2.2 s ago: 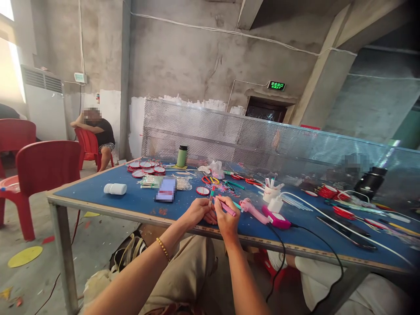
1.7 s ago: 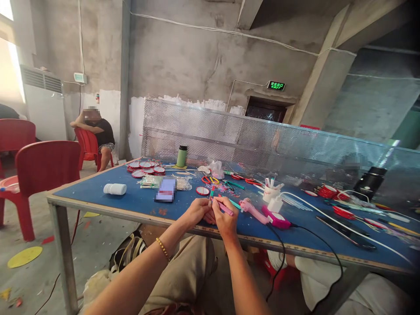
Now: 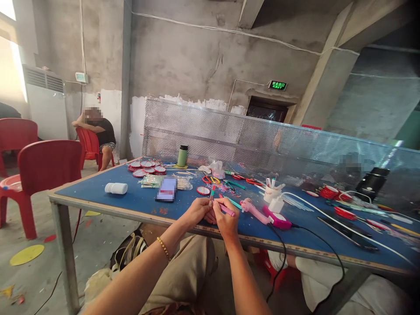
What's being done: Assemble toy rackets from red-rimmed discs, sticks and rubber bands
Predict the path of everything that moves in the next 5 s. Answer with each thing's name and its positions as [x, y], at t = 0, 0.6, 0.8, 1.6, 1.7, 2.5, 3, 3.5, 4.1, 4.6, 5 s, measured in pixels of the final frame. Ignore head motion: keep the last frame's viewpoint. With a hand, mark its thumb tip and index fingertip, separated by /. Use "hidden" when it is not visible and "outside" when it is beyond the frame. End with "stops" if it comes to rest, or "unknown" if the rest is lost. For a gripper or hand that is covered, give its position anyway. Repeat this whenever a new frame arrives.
pink marker: [226, 209] [225, 208] [226, 208] [226, 209] [226, 208] [225, 207] [231, 210] [236, 213] [257, 221] [252, 208] [241, 203]
left hand: [218, 203]/[219, 207] [218, 204]/[220, 208] [218, 204]/[220, 208] [219, 204]/[221, 207] [219, 204]/[220, 207] [219, 204]/[219, 209] [219, 201]/[218, 211] [216, 199]/[215, 205] [217, 200]/[212, 205] [219, 199]/[216, 209] [211, 203]/[208, 206]
right hand: [217, 200]/[214, 205] [217, 200]/[214, 204] [217, 200]/[215, 203] [217, 200]/[214, 203] [218, 199]/[215, 202] [216, 200]/[214, 203] [219, 200]/[217, 202] [223, 204]/[221, 201] [243, 212]/[239, 210] [247, 204]/[244, 201] [238, 200]/[234, 200]

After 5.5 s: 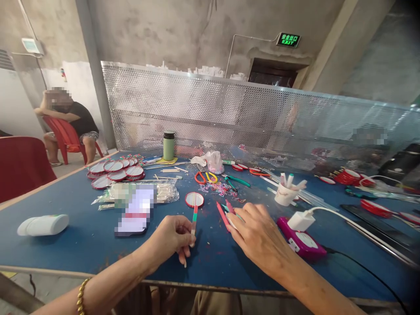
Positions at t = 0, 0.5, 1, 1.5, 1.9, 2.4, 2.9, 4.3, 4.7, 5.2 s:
wooden stick with colored stripes: [194, 221] [197, 224] [202, 227] [208, 229] [207, 229] stops
pink marker: [231, 210] [232, 213] [233, 216] stops
pink hot glue gun: [265, 229] [265, 229] [265, 229] [265, 229] [265, 229] [265, 229] [265, 229] [275, 237] [253, 240] [238, 235]
left hand: [200, 239]/[195, 236] [200, 241]/[195, 236] [208, 239]/[199, 227] [210, 239]/[209, 235] [209, 236]/[210, 234] [203, 226]/[206, 230] [222, 284]/[221, 246] [211, 275]/[206, 233] [215, 295]/[207, 244] [210, 290]/[211, 251]
right hand: [231, 224]/[231, 224] [233, 213]/[239, 223] [223, 235]/[216, 236] [224, 238]/[221, 248] [213, 242]/[213, 250] [214, 244]/[212, 257] [290, 234]/[286, 235] [277, 241]/[261, 249] [250, 244]/[248, 259] [235, 236]/[237, 258]

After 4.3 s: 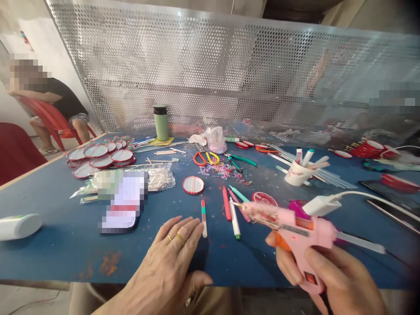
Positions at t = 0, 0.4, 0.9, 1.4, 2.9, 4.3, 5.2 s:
pink hot glue gun: [295, 233] [265, 234] [246, 228] [244, 227] [246, 229] [248, 235] [250, 238]
left hand: [213, 279]/[206, 228] [218, 297]/[208, 238] [212, 291]/[213, 245] [215, 295]/[209, 243] [214, 296]/[208, 244] stops
right hand: [300, 240]/[276, 245] [262, 241]/[257, 254] [243, 232]/[244, 252] [242, 232]/[242, 252] [239, 238]/[248, 259] [242, 246]/[238, 249] [245, 251]/[244, 252]

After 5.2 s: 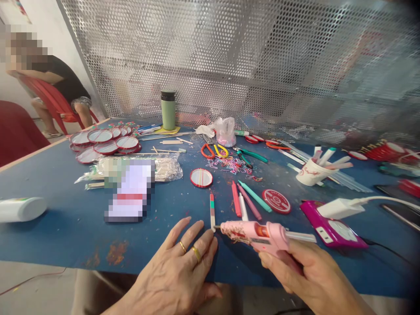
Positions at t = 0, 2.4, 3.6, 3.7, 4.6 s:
pink hot glue gun: [264, 238] [294, 215] [301, 219] stops
red-rimmed disc with rubber bands: [201, 178] [201, 178] [203, 179] [203, 179] [215, 217]
left hand: [226, 296]/[218, 242] [204, 237]/[193, 232] [205, 192]/[199, 175] [204, 192]/[199, 175] [206, 234]/[215, 198]
right hand: [259, 251]/[255, 251] [307, 228]/[295, 220] [317, 233]/[308, 219] [321, 234]/[310, 220] [255, 240]/[246, 233]

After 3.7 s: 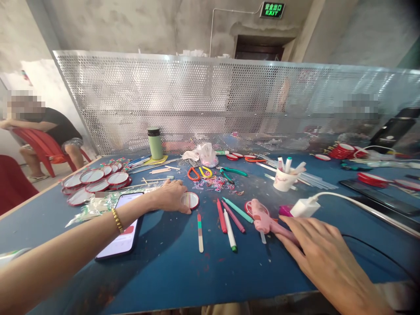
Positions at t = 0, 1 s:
red-rimmed disc with rubber bands: [190, 201] [199, 236]
left hand: [191, 213]/[186, 198] [194, 255]/[197, 217]
right hand: [284, 233]/[279, 223] [232, 249]/[223, 244]

